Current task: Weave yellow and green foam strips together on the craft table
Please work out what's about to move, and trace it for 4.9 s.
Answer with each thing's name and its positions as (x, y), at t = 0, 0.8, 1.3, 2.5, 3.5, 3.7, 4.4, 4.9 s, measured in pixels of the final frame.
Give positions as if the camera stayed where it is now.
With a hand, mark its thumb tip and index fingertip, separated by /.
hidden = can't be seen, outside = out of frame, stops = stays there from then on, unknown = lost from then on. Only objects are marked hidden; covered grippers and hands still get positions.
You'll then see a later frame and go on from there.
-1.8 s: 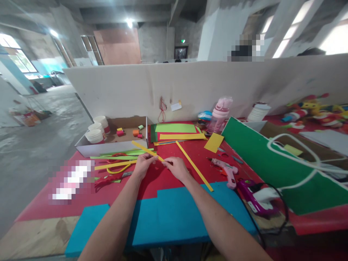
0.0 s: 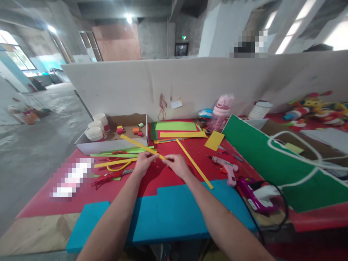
right hand: (162, 160)/(161, 161) (162, 160)/(162, 162) (163, 158)/(162, 163) (163, 159)/(161, 159) (164, 158)/(162, 162) (164, 158)/(162, 162) (163, 153)/(162, 159) (166, 152)/(165, 155)

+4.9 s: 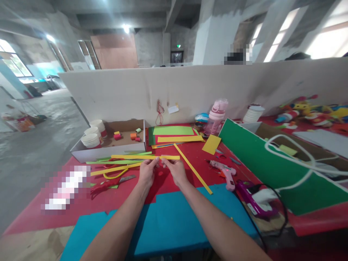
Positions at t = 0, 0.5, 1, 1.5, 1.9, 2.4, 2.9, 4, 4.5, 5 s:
long yellow foam strip: (146, 157) (144, 155) (140, 155) (140, 153) (141, 151) (144, 144) (150, 148) (146, 146) (150, 151) (153, 150)
left hand: (159, 157)/(156, 163) (155, 156)/(152, 161) (154, 156)/(152, 161) (153, 155)/(151, 161) (149, 154)/(147, 159) (159, 160)/(156, 164) (162, 163)/(159, 168) (160, 161)/(157, 166) (159, 162)/(156, 165) (161, 166)/(163, 164)
right hand: (164, 158)/(163, 160) (168, 157)/(167, 158) (168, 156)/(170, 160) (168, 156)/(172, 159) (163, 164)/(163, 160) (160, 167)/(160, 167) (161, 165)/(159, 171) (158, 166)/(159, 170) (157, 167)/(157, 171) (160, 163)/(161, 170)

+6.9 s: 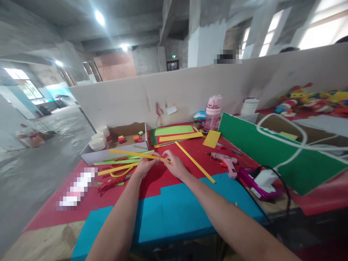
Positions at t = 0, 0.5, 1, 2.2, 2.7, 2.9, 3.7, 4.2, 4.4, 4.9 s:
long yellow foam strip: (142, 155) (144, 151) (143, 152) (145, 148) (145, 147) (145, 147) (145, 148) (141, 149) (140, 150) (143, 150)
right hand: (164, 160)/(162, 156) (163, 160)/(163, 159) (162, 161)/(165, 161) (163, 160)/(165, 160) (161, 161)/(161, 162) (162, 161)/(162, 162) (163, 159)/(163, 163) (164, 156)/(165, 161) (168, 151)/(169, 160) (164, 159)/(162, 158)

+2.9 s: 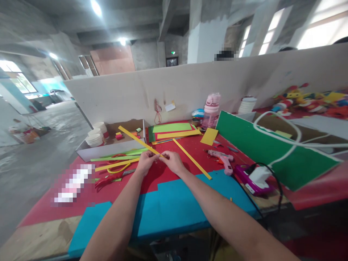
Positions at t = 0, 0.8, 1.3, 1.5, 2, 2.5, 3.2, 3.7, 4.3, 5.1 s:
long yellow foam strip: (143, 144) (142, 144) (139, 146) (137, 146) (141, 146) (140, 147) (142, 146) (140, 148) (155, 150) (163, 147)
left hand: (160, 155)/(159, 157) (161, 154)/(159, 157) (156, 150)/(154, 155) (154, 150)/(151, 154) (156, 151)/(153, 154) (156, 151)/(154, 154) (160, 153)/(158, 157) (154, 152)/(151, 155) (163, 163)/(165, 161) (165, 161)/(162, 161)
right hand: (160, 157)/(160, 159) (160, 155)/(161, 159) (162, 152)/(163, 158) (166, 148)/(166, 157) (161, 155)/(160, 155) stops

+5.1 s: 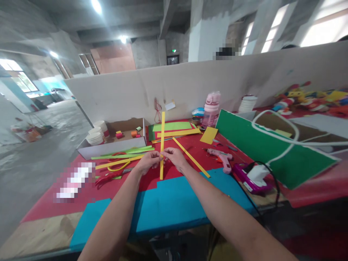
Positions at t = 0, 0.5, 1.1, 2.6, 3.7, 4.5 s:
long yellow foam strip: (163, 146) (164, 145) (164, 146) (160, 157) (159, 138) (181, 149)
left hand: (164, 159)/(162, 159) (162, 157)/(159, 159) (164, 157)/(159, 160) (142, 145)/(139, 151) (137, 143)/(135, 146) (160, 152)/(160, 156)
right hand: (160, 153)/(161, 154) (158, 153)/(159, 158) (161, 154)/(160, 155) (162, 160)/(167, 164) (171, 143)/(170, 142) (168, 144)/(159, 146)

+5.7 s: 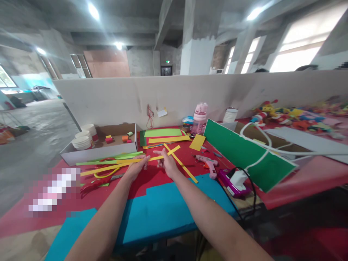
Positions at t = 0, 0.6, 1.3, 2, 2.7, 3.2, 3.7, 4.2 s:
long yellow foam strip: (151, 159) (144, 159) (139, 156) (132, 157) stops
left hand: (149, 157)/(146, 166) (146, 156)/(142, 165) (142, 151)/(142, 160) stops
right hand: (164, 148)/(153, 151) (175, 143)/(164, 146) (169, 145)/(164, 146) (164, 150)/(163, 147) (159, 154)/(160, 151) (159, 153)/(163, 155) stops

